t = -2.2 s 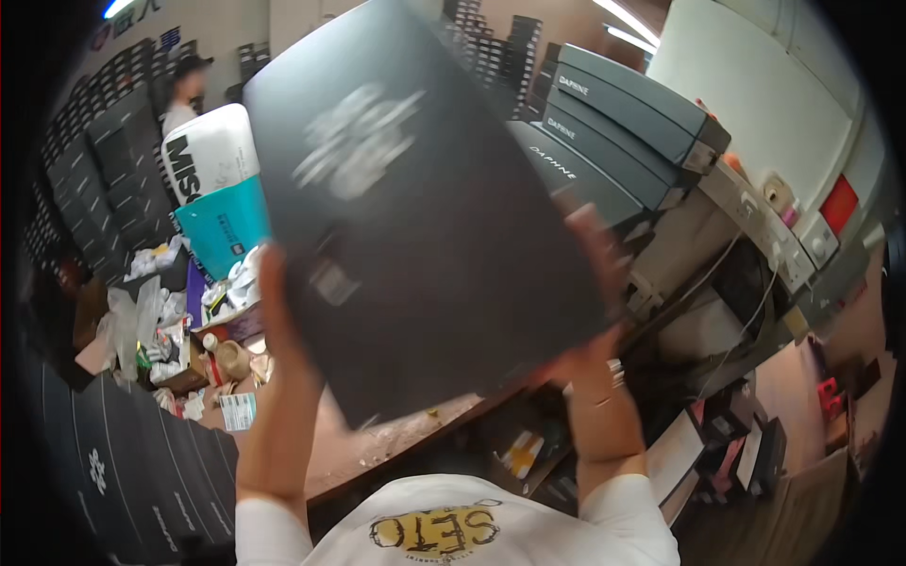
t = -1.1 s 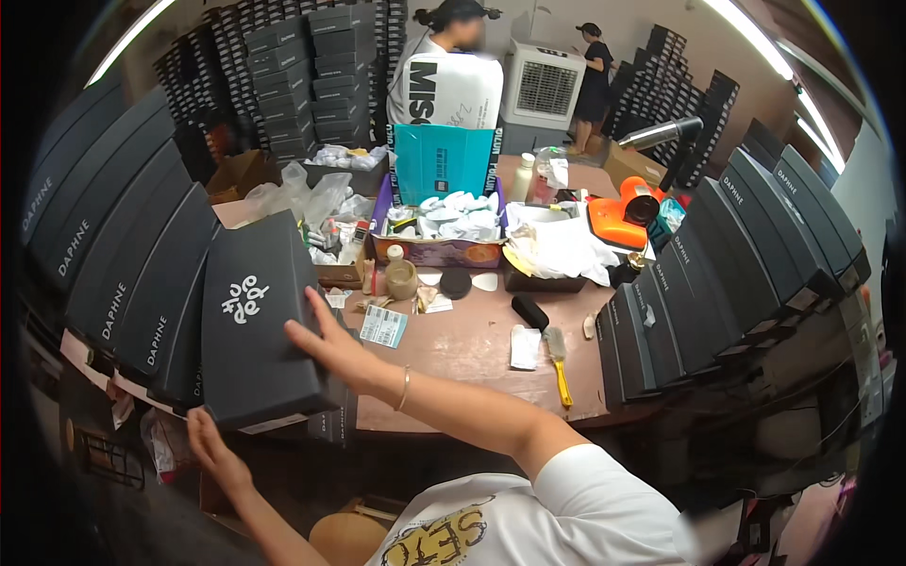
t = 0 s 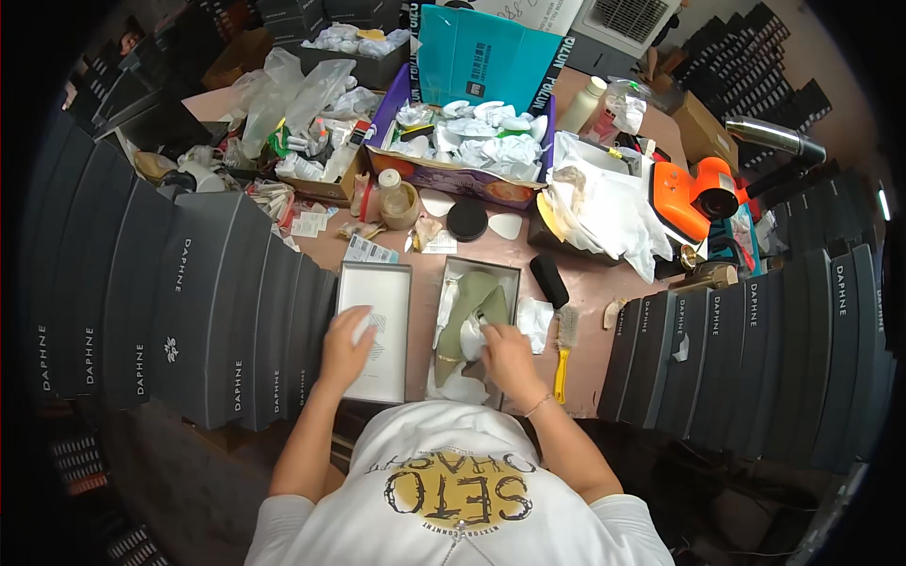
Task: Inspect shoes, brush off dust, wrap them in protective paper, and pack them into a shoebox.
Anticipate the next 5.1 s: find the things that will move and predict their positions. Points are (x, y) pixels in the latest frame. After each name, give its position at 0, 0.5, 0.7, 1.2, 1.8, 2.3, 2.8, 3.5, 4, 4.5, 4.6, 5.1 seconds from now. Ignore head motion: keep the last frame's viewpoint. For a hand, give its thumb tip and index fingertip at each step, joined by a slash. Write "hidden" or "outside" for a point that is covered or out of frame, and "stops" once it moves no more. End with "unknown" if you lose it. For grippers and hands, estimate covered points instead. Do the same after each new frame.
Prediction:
green pointed high-heel shoe: (470, 318) (495, 320) (514, 316) (450, 330) (443, 340) (436, 342) (436, 345) (436, 344) (430, 331) (446, 355) (437, 348) (370, 303)
green pointed high-heel shoe: (493, 308) (493, 308) (493, 308) (493, 308) (493, 308) (493, 308) (493, 308) (493, 308) (493, 308) (493, 308) (493, 308) (443, 312)
crumpled white paper wad: hidden (500, 313) (524, 296) (446, 305) hidden hidden hidden hidden (474, 313) (442, 323) (433, 316) hidden
white toe insert card: hidden hidden hidden hidden hidden (442, 329) (446, 328) (434, 322) (428, 308) hidden hidden hidden
white wrapping tissue sheet: (464, 354) (455, 366) (472, 338) (492, 315) (492, 315) (492, 315) (492, 315) (492, 315) (492, 315) (492, 315) (492, 315) (477, 357)
left hand: (378, 334)/(374, 313) (453, 356)/(451, 346) (461, 327)/(469, 322) (438, 321)/(451, 314) (419, 322)/(454, 330) (407, 324)/(449, 326) (413, 327)/(448, 330) (420, 331)/(446, 339) (408, 305)/(448, 315) (431, 338)/(451, 337) (428, 338)/(446, 335) (467, 385)/(467, 377)
right hand: (476, 358)/(473, 345) (504, 370)/(500, 363) (516, 366)/(510, 353) (450, 324)/(461, 308) (444, 327)/(442, 318) (462, 347)/(464, 312) (467, 349)/(465, 334) (448, 326)/(455, 309) (474, 334)/(476, 305) (435, 330)/(446, 307) (430, 322)/(445, 287) (463, 294)/(463, 291)

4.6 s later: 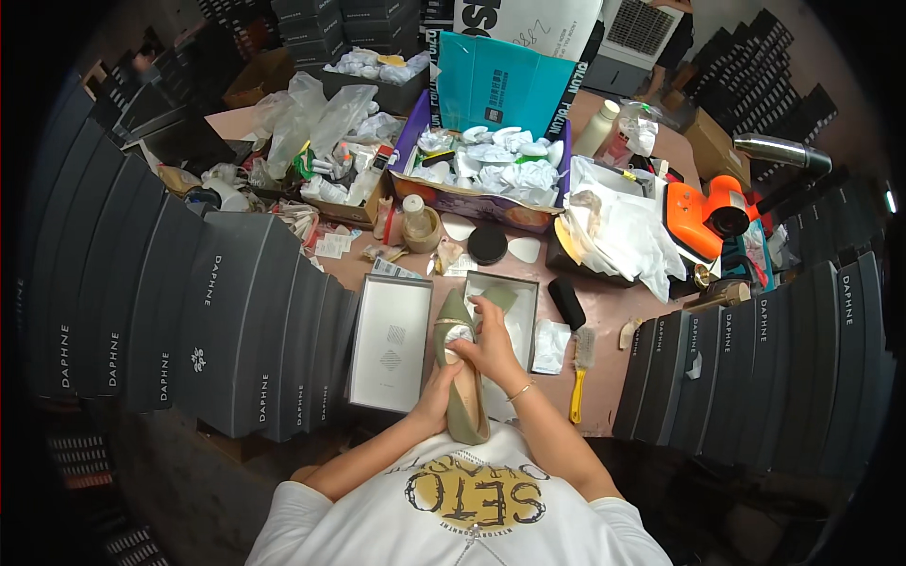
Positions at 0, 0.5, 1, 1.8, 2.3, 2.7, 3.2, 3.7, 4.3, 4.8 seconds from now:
green pointed high-heel shoe: (460, 368) (395, 322) (395, 322) (395, 322) (395, 322) (395, 322) (395, 322) (395, 322) (401, 314) (422, 327)
green pointed high-heel shoe: (497, 301) (472, 343) (463, 340) (468, 355) (472, 355) (477, 357) (481, 359) (486, 361) (493, 352) (493, 342)
white toe insert card: hidden hidden (471, 348) (518, 347) (502, 370) (479, 351) hidden hidden hidden hidden
crumpled white paper wad: hidden hidden hidden (477, 406) (487, 402) (486, 405) (483, 410) (485, 346) (490, 340) (495, 343)
white wrapping tissue sheet: (500, 396) (499, 378) (482, 367) stops
left hand: (452, 358)/(468, 355) (487, 404)/(488, 396) (442, 318)/(475, 321) (435, 335)/(482, 342) stops
right hand: (454, 342)/(469, 309) (486, 316)/(485, 313) (477, 372)/(487, 337) (531, 323)/(536, 323) (502, 361)/(502, 349) (479, 377)/(477, 365) (488, 421)/(480, 394) (486, 350)/(501, 330) (497, 335)/(504, 300) (484, 383)/(493, 359)

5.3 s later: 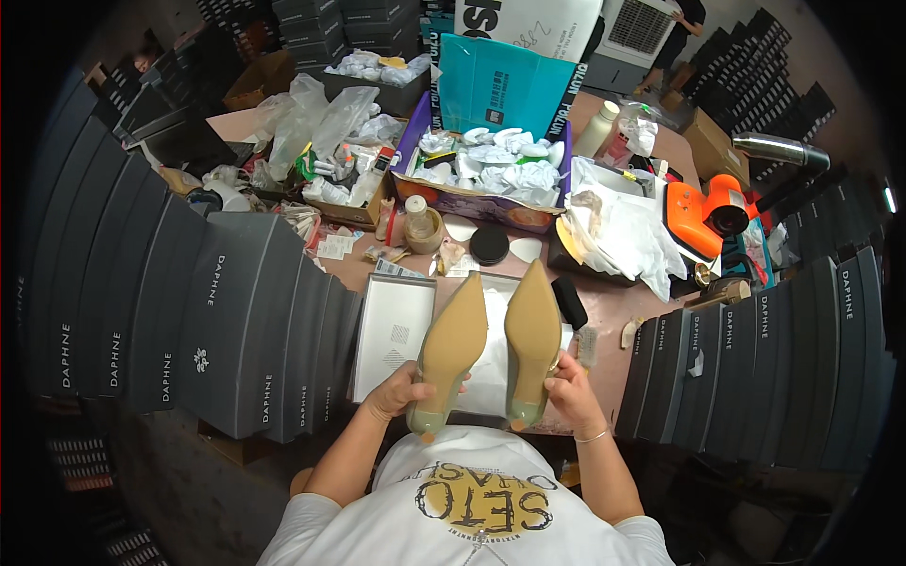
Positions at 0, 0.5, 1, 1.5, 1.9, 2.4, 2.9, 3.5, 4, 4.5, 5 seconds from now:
green pointed high-heel shoe: (450, 354) (452, 362) (467, 412) (406, 401) (380, 376) (431, 374) (439, 385) (434, 390) (433, 389) (435, 379) (422, 362)
green pointed high-heel shoe: (531, 344) (502, 330) (488, 328) stops
small stained cleaning cloth: (449, 256) (449, 256) (449, 256) (447, 258) (447, 289) (481, 320) (489, 327) hidden hidden (484, 319) (499, 323)
left hand: (433, 393)/(460, 363) (425, 351)/(456, 372) (458, 364)/(487, 369) (413, 362)/(446, 365) (378, 336)/(418, 336) (433, 321)/(466, 327) (445, 336)/(478, 341) (428, 339)/(464, 348) (426, 332)/(466, 338) (414, 331)/(465, 341) (393, 320)/(453, 326)
right hand: (543, 383)/(536, 354) (509, 354)/(516, 329) (510, 346)/(506, 332) (457, 268)/(452, 266) (446, 274)/(440, 274) (486, 326)/(479, 315) (472, 350)/(478, 344) (446, 326)/(457, 327) (434, 372)/(444, 368) (473, 322)/(483, 323) (505, 322)/(499, 316)

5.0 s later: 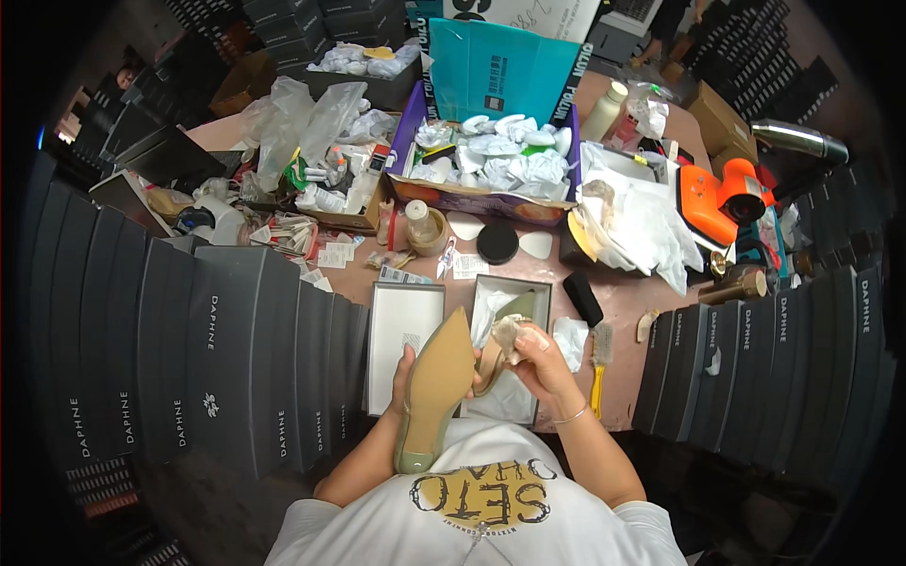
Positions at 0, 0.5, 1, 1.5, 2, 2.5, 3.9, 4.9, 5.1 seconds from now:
green pointed high-heel shoe: (436, 388) (403, 374) (404, 366) (414, 369) (386, 377) (424, 398) (430, 407) (427, 412) (418, 405)
small stained cleaning cloth: (514, 337) (428, 213) (430, 204) (509, 198) (419, 217) hidden (455, 372) (444, 324) (439, 369)
clear bottle with white cap: (423, 226) (423, 225) (424, 224) (450, 214) (422, 228) stops
left hand: (402, 341)/(465, 341) (385, 341)/(434, 331) (376, 341)/(426, 330) (380, 339)/(433, 328) (387, 348)/(428, 332) (414, 363)/(446, 330) (405, 351)/(453, 350) (403, 356)/(454, 362) (395, 347)/(448, 340)
right hand: (520, 335)/(513, 327) (429, 223)/(421, 198) (436, 220)/(427, 189) (492, 202)/(508, 183) (426, 230)/(427, 210) (468, 358)/(468, 346) (449, 367)/(451, 362) (433, 347)/(447, 345) (434, 357)/(442, 353)

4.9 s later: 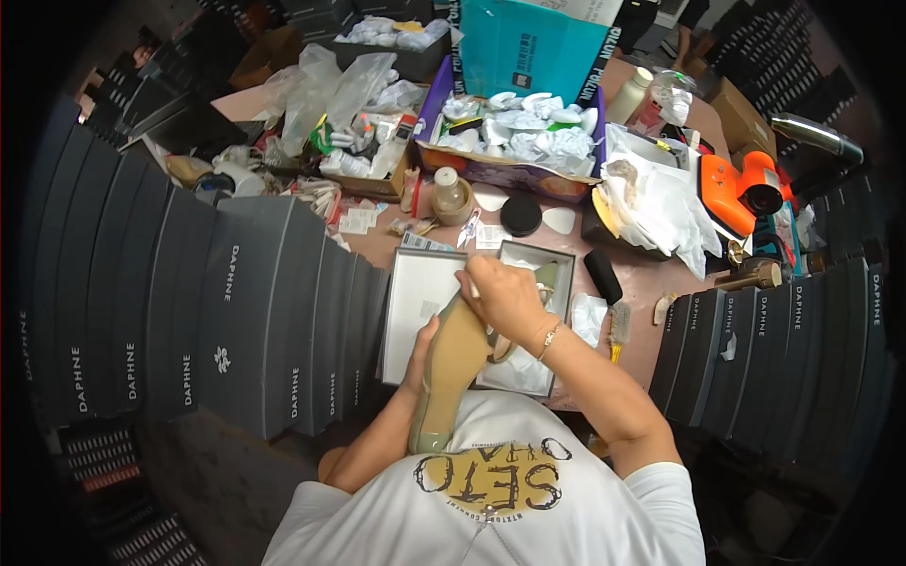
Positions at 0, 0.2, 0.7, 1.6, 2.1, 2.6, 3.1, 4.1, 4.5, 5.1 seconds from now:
green pointed high-heel shoe: (450, 368) (447, 366) (448, 360) (449, 363) (441, 367) (411, 317) (432, 281) stops
green pointed high-heel shoe: (527, 301) (527, 301) (527, 301) (527, 301) (527, 301) (524, 313) (495, 292) (467, 376) stops
small stained cleaning cloth: (470, 282) (464, 330) (475, 357) (493, 303) (478, 314) (512, 355) (541, 363) (490, 330) (472, 375) (482, 346)
left hand: (425, 318)/(476, 326) (416, 311)/(469, 306) (422, 315)/(473, 314) (427, 316)/(483, 309) (428, 321)/(476, 311) (419, 274)/(397, 250) (442, 270)/(490, 271) (454, 324)/(489, 330) stops
right hand: (456, 308)/(470, 306) (455, 320)/(464, 316) (459, 363)/(470, 356) (475, 321)/(490, 321) (454, 352)/(469, 348) (507, 364)/(510, 349) (512, 363)/(498, 344) (475, 328)/(493, 330) (456, 369)/(475, 363) (470, 336)/(483, 334)

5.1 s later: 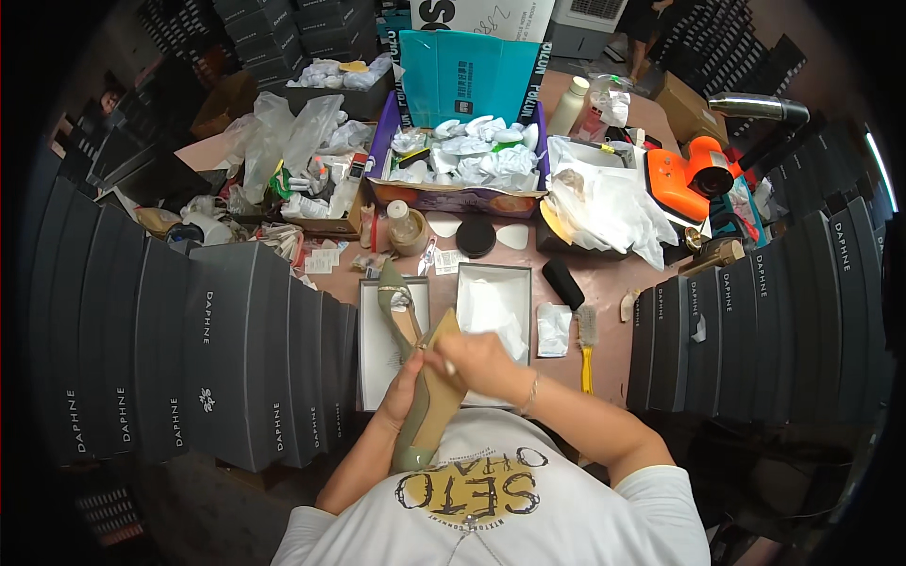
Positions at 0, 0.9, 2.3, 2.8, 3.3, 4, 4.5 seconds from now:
green pointed high-heel shoe: (430, 395) (434, 395) (403, 319) (407, 328) (385, 300) (398, 310) (402, 337)
small stained cleaning cloth: (446, 364) (439, 354) (460, 302) (454, 281) (405, 220) (475, 197) (432, 328)
clear bottle with white cap: (405, 226) (405, 226) (405, 226) (405, 226) (396, 226) (426, 210) (393, 223)
left hand: (416, 349)/(451, 346) (414, 340)/(443, 334) (375, 296)/(428, 289) (382, 302)/(426, 298) (359, 276)/(401, 267) (369, 287)/(417, 279) (377, 299)/(422, 297)
right hand: (433, 356)/(446, 352) (425, 350)/(447, 348) (470, 304)/(465, 296) (461, 284)/(455, 274) (410, 230)/(395, 209) (460, 201)/(475, 180) (425, 337)/(423, 320)

